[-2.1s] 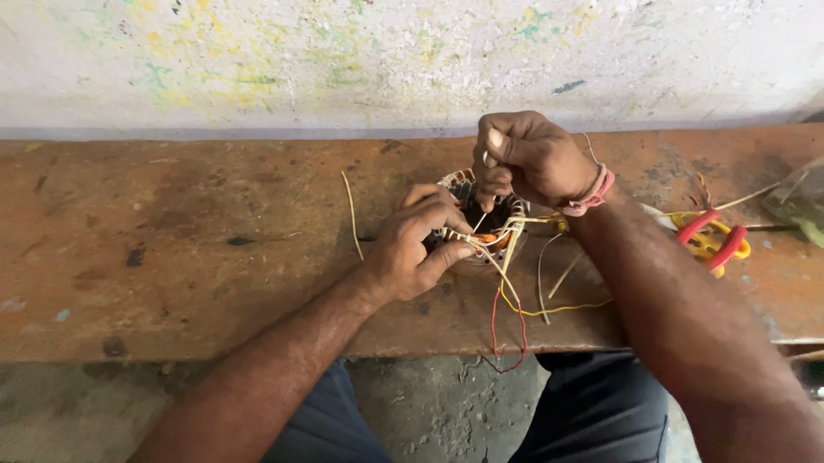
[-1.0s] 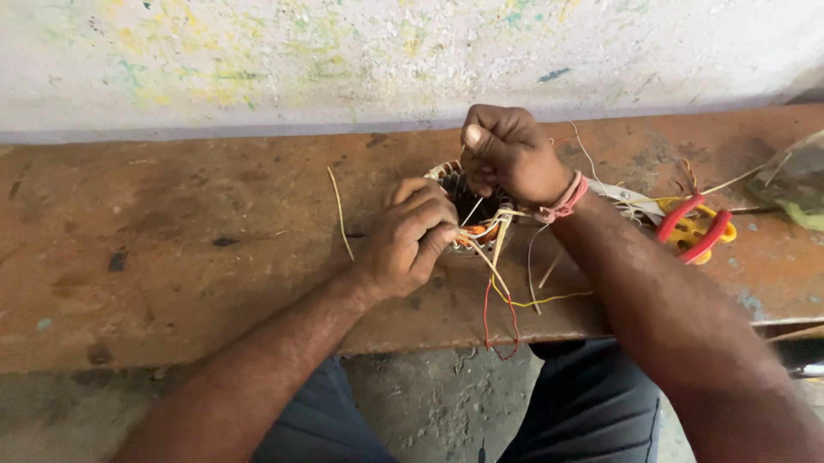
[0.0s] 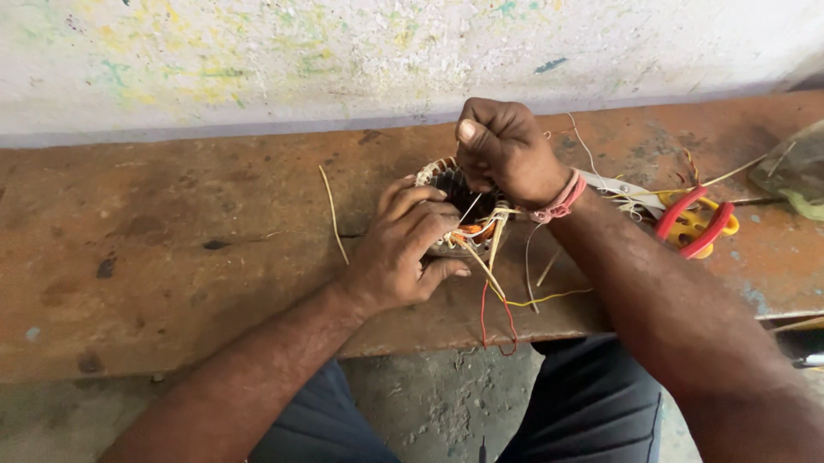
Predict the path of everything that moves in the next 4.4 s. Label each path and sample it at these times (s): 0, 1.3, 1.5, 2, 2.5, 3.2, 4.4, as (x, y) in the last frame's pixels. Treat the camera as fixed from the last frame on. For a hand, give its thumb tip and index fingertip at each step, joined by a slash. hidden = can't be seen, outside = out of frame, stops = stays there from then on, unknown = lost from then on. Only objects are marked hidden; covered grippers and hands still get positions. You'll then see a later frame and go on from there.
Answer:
left hand: (469, 276)/(456, 224) (446, 247)/(449, 215) (440, 231)/(440, 221) (453, 246)/(451, 216) (459, 236)/(447, 222) (494, 224)/(497, 194) (434, 227)/(443, 218)
right hand: (450, 114)/(468, 145) (450, 110)/(467, 142) (453, 115)/(471, 144) (460, 111)/(470, 140) (461, 113)/(472, 140) (456, 114)/(470, 140) (487, 123)/(488, 157)

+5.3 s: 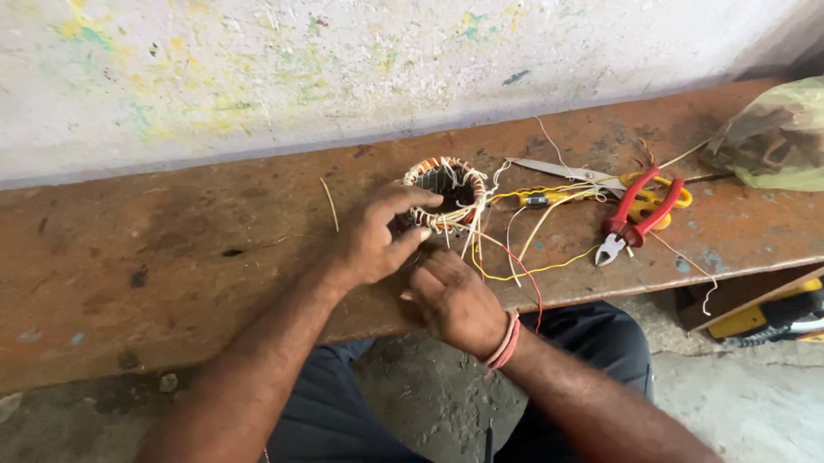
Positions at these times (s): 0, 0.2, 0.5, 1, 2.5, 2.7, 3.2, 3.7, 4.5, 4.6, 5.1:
white binding string: (448, 239) (449, 239) (449, 241) (446, 239) (447, 239) (447, 237) (450, 237) (501, 241) (554, 232) (526, 241) (521, 243)
left hand: (426, 232)/(436, 206) (438, 237)/(440, 213) (440, 236)/(440, 222) (442, 236)/(436, 221) (465, 221)/(460, 209) (429, 221)/(437, 204) (455, 283)/(457, 257) (462, 277)/(465, 270) (455, 266)/(465, 254) stops
right hand: (408, 297)/(419, 289) (417, 298)/(425, 289) (423, 294)/(435, 294) (402, 292)/(415, 284) (410, 287)/(424, 285) (415, 288)/(428, 285) (452, 314)/(452, 306) (605, 200)/(576, 167) (700, 132)/(683, 127) (638, 191)/(625, 189) (477, 285)/(463, 266)

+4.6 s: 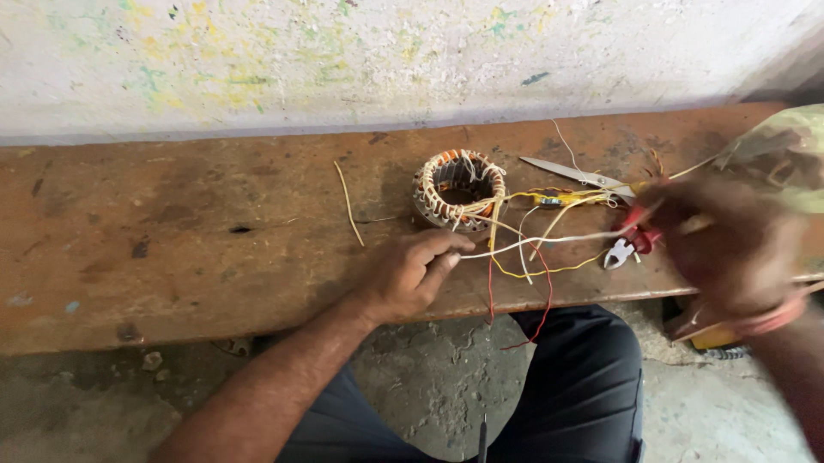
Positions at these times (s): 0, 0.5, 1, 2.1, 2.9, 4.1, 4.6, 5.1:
white binding string: (534, 240) (528, 242) (513, 249) (503, 255) (473, 268) (464, 270) stops
left hand: (459, 259)/(471, 246) (457, 258)/(471, 244) (456, 254)/(463, 246) (462, 257)/(459, 259) (464, 262)/(457, 263) (452, 248)/(448, 249) stops
right hand: (650, 199)/(638, 196) (482, 281)/(470, 261) (479, 301)/(466, 285) (478, 295)/(487, 293) (487, 251)/(489, 239) (481, 239)/(492, 237) (477, 248)/(484, 238) (469, 238)/(479, 230)

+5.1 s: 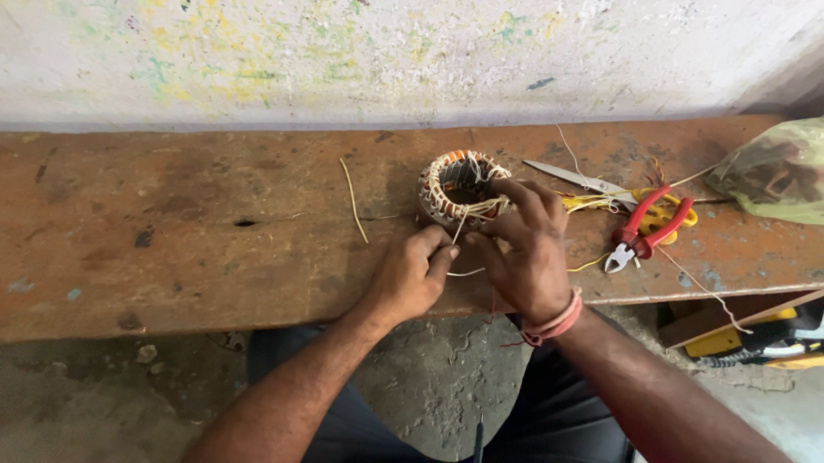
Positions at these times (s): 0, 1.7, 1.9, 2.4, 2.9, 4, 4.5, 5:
white binding string: (465, 273) (495, 180) (464, 227) (439, 239) (459, 255) (462, 263) (469, 260) (483, 206)
left hand: (454, 251)/(450, 254) (457, 254)/(453, 253) (454, 259)/(453, 258) (427, 248)/(425, 230) (462, 219)/(466, 205) (470, 217)/(464, 207) (473, 220)/(461, 209) (471, 221)/(459, 212)

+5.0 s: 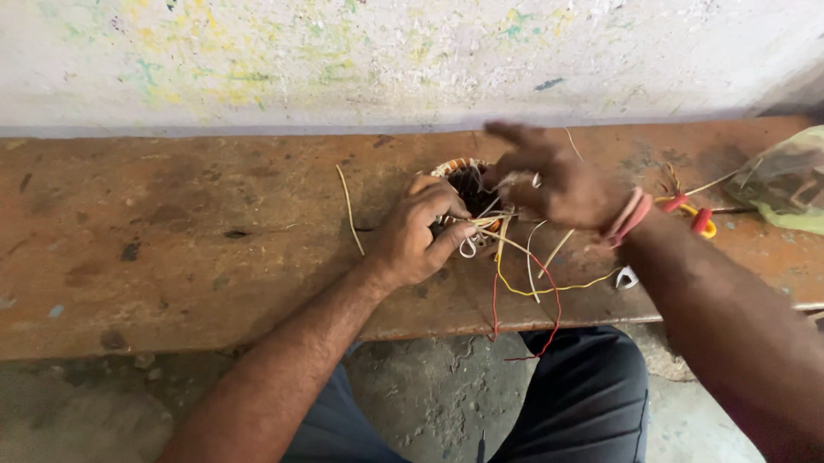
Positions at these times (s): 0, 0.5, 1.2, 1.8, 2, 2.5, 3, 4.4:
white binding string: (487, 212) (501, 187) (478, 214) stops
left hand: (474, 229)/(461, 219) (469, 231)/(459, 221) (469, 238)/(457, 231) (463, 218)/(454, 221) (464, 225)/(455, 224) (463, 226)/(455, 224) (479, 267)/(464, 216) (454, 234)/(462, 209)
right hand: (509, 190)/(492, 172) (526, 132)/(499, 151) (452, 148)/(473, 172) (463, 117)/(475, 146) (465, 121)/(477, 148) (465, 125)/(478, 152) (472, 126)/(483, 152) (479, 139)/(492, 165)

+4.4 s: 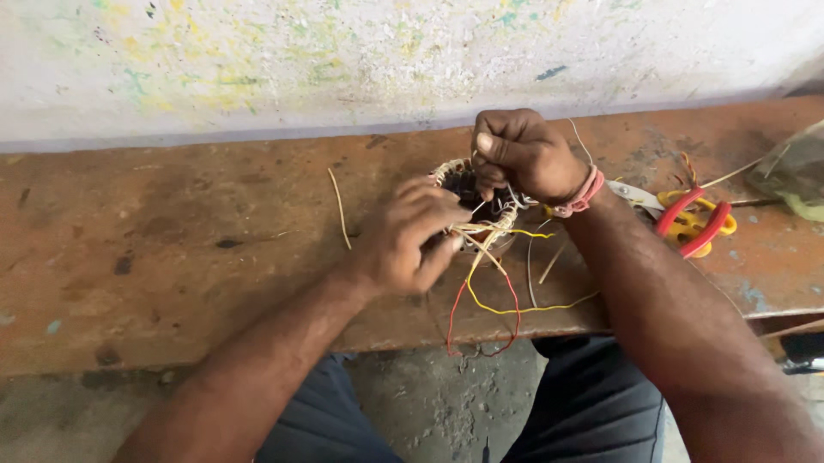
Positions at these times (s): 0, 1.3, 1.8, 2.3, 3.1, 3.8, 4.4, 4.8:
white binding string: (479, 207) (475, 232) (477, 238) (475, 233) (471, 237) (474, 319) (560, 281) (533, 294)
left hand: (454, 235)/(461, 208) (459, 239)/(467, 212) (470, 231)/(466, 222) (452, 239)/(469, 206) (443, 254)/(455, 218) (458, 308)/(466, 302) (462, 309)/(462, 298) (461, 288)/(468, 277)
right hand: (478, 135)/(493, 161) (450, 279)/(451, 277) (463, 285)/(468, 289) (472, 271)/(471, 276) (464, 278)/(462, 283) (489, 345)/(493, 334) (732, 271)/(719, 259) (666, 264)/(668, 261)

